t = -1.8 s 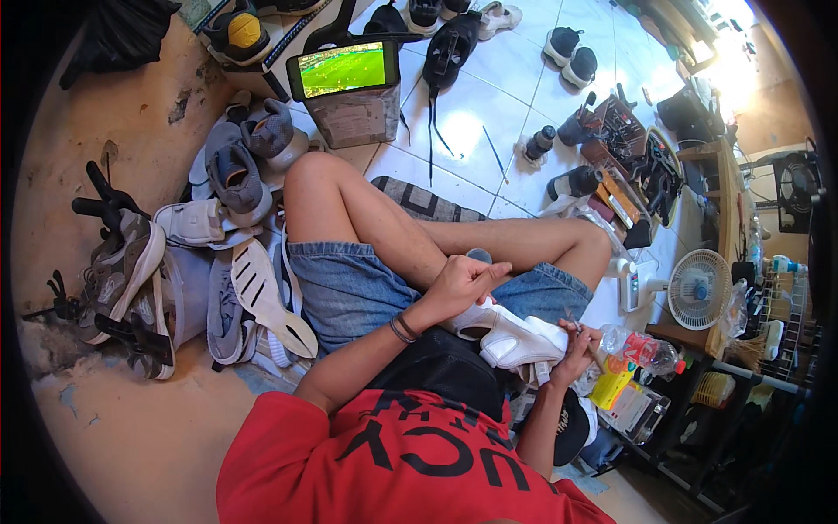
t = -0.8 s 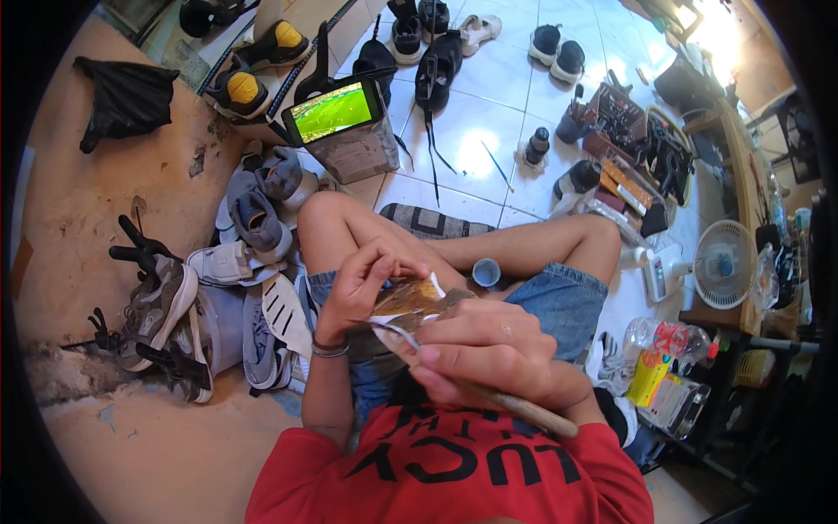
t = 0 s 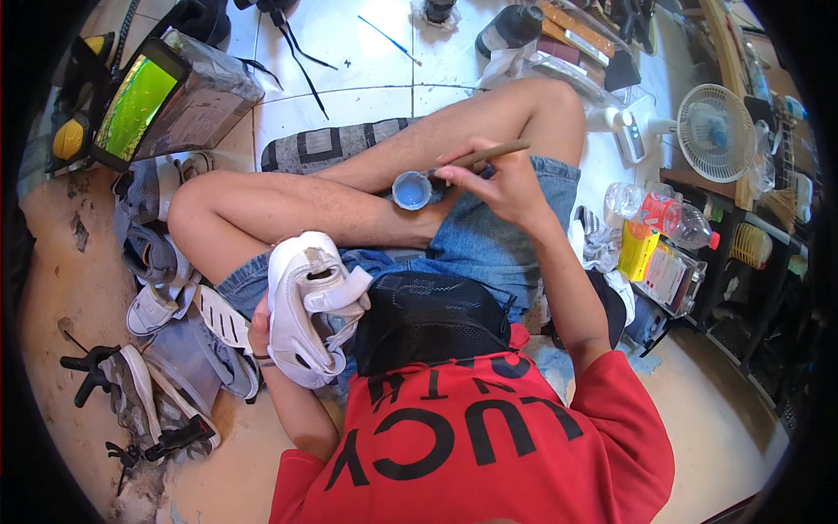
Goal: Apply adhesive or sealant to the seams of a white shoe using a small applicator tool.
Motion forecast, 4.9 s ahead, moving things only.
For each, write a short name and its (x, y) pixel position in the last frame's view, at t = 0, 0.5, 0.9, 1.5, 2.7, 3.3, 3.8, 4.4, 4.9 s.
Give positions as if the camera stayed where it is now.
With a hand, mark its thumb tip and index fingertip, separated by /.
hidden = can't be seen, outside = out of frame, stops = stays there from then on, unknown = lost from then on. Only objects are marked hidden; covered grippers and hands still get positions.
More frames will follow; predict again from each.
white strap shoe: (314, 308) (319, 299) (318, 299) (319, 296) (339, 298) (348, 308) stops
wooden-handled palette knife: (471, 160) (430, 178) (425, 184) (444, 158) (521, 178) (377, 182) (395, 236) (390, 227) (392, 219)
left hand: (248, 318)/(294, 267) (260, 298)/(299, 264) (261, 297)/(302, 266) (264, 297)/(301, 260) (293, 268)/(319, 242) (350, 299)/(340, 258) (357, 286)/(354, 255) stops
right hand: (446, 166)/(450, 159) (417, 194)/(431, 182) (417, 198)/(421, 188) (424, 176)/(427, 170) (500, 175)/(495, 164) (366, 186)/(353, 185) (361, 247)/(375, 244) (360, 243)/(373, 242) (361, 230)/(378, 234)

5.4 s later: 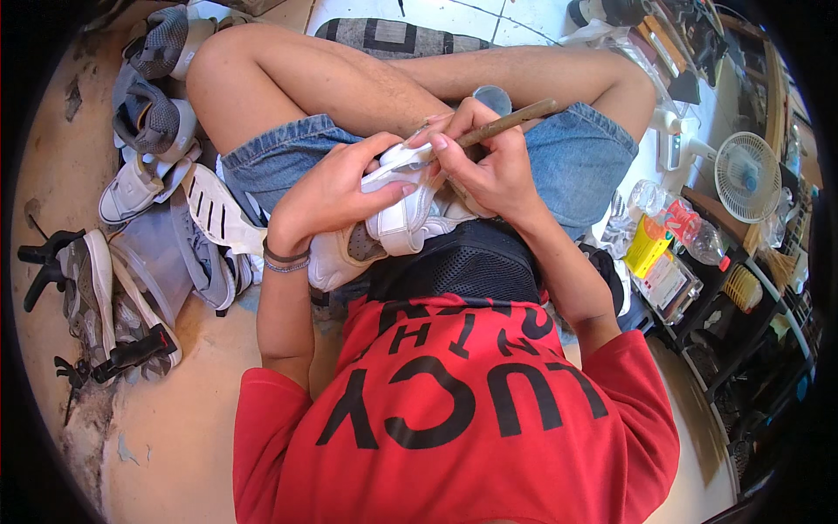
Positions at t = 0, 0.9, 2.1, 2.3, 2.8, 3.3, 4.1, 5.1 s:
wooden-handled palette knife: (471, 138) (475, 138) (473, 129) (475, 118) (482, 119) (466, 119) (486, 146) (487, 180)
right hand: (431, 140)/(444, 145) (433, 140)/(446, 144) (433, 133)/(446, 141) (438, 123)/(450, 132) (443, 121)/(452, 136) (428, 126)/(442, 129) (443, 158)/(446, 146) (460, 191)/(449, 175)

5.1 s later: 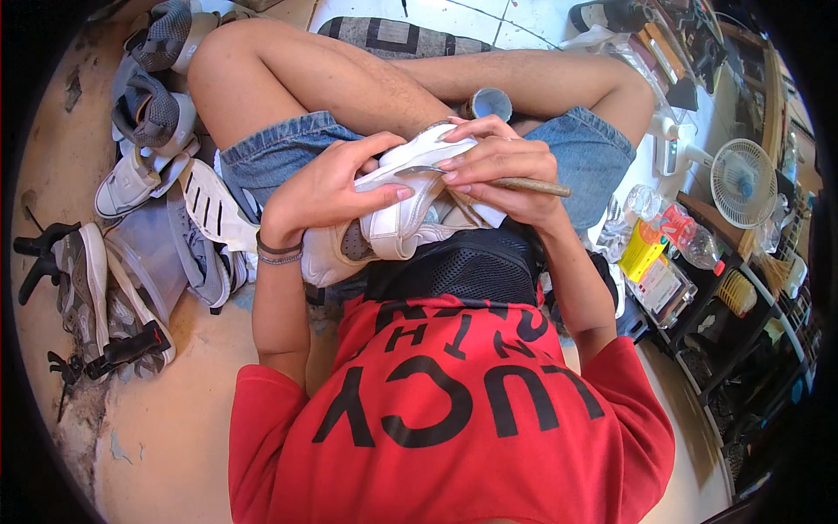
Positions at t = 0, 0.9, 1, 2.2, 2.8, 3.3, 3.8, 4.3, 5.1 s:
white strap shoe: (390, 212) (390, 213) (390, 212) (404, 202) (399, 195) (402, 194) (397, 196) (385, 197) (398, 200)
wooden-handled palette knife: (487, 181) (480, 184) (477, 186) (550, 114) (510, 98) (510, 98) (563, 98) (542, 101) (546, 102)
left hand: (404, 198)/(407, 158) (408, 195)/(408, 156) (407, 195)/(408, 157) (406, 177)/(410, 155) (368, 160)/(387, 150) (371, 162)/(385, 152) (377, 155)/(399, 151) (377, 155)/(400, 145) (404, 187)/(413, 153)
right hand: (460, 191)/(449, 174) (454, 193)/(445, 179) (452, 197)/(440, 183) (525, 120)/(531, 103) (487, 108)/(508, 100) (486, 110)/(511, 100) (518, 100)/(550, 96) (517, 101)/(539, 97) (544, 95)/(536, 96)

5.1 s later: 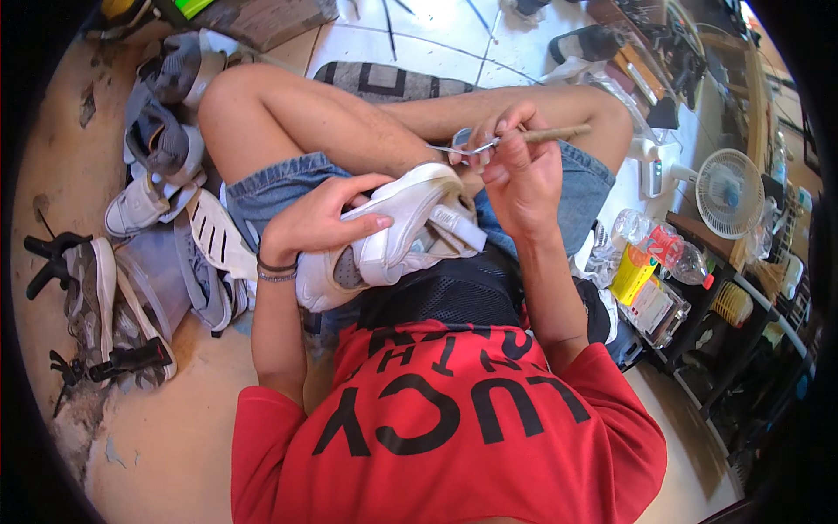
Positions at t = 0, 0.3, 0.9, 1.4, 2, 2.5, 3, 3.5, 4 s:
white strap shoe: (386, 236) (379, 248) (380, 250) (380, 250) (381, 249) (402, 244) (406, 251) (392, 242) (361, 242)
wooden-handled palette knife: (511, 140) (457, 177) (458, 179) (450, 184) (461, 166) (493, 150) (493, 162) (461, 135) (436, 123)
left hand: (390, 224)/(400, 192) (390, 226)/(399, 193) (390, 227)/(399, 195) (390, 227)/(400, 193) (389, 230)/(399, 192) (415, 244)/(387, 206) (402, 246)/(386, 214) (349, 206)/(356, 207) (301, 171)/(324, 166)
right hand: (507, 135)/(503, 135) (418, 189)/(433, 179) (416, 190)/(431, 183) (411, 192)/(426, 184) (418, 176)/(434, 177) (485, 136)/(486, 142) (486, 151)/(483, 154) (457, 120)/(447, 124) (414, 110)/(404, 114)

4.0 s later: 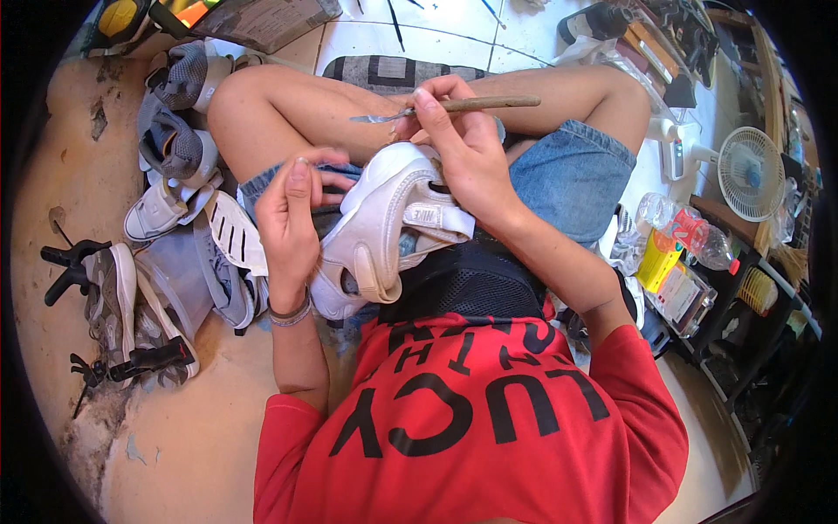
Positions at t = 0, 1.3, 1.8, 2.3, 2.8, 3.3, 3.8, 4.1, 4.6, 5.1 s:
white strap shoe: (377, 233) (372, 208) stops
wooden-handled palette knife: (445, 107) (466, 198) (491, 200) (508, 209) (557, 199) (575, 207) (556, 166) (550, 179) (563, 201) (584, 268)
left hand: (311, 164)/(336, 158) (378, 161)/(386, 154) (387, 167)/(382, 167) (379, 145)/(379, 152) (325, 172)/(339, 198) (449, 214)/(475, 193) (491, 236)/(489, 222) (509, 265)/(493, 251) (511, 275)/(494, 270) (493, 227)/(471, 218)
right hand: (421, 95)/(412, 101) (413, 202)/(411, 182) (445, 204)/(445, 190) (460, 204)/(461, 194) (523, 193)/(518, 187) (532, 215)/(533, 208) (522, 192)/(524, 195) (526, 215)/(524, 216) (555, 238)/(526, 237) (577, 324)/(544, 307)

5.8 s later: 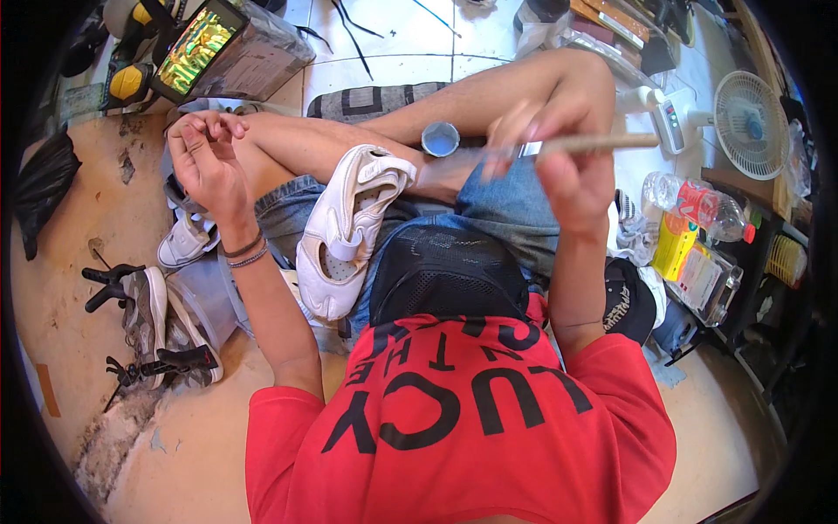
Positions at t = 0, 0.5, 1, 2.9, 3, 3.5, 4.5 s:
white strap shoe: (344, 231) (344, 231) (344, 231) (352, 238) (358, 243) (351, 234) (338, 243)
wooden-handled palette knife: (543, 147) (475, 129) (461, 139) (484, 100) (468, 120) (526, 109) (463, 191)
left hand: (185, 127)/(206, 125) (235, 120)/(228, 107) (239, 111)/(233, 99) (361, 159)/(363, 154) (367, 162)/(367, 155) (360, 154)/(361, 148) (339, 212)/(361, 162)
right hand: (544, 163)/(529, 133) (464, 139)/(468, 129) (457, 151)/(456, 139) (464, 114)/(470, 114) (453, 123)/(470, 124) (504, 113)/(498, 98) (488, 226)/(462, 177)

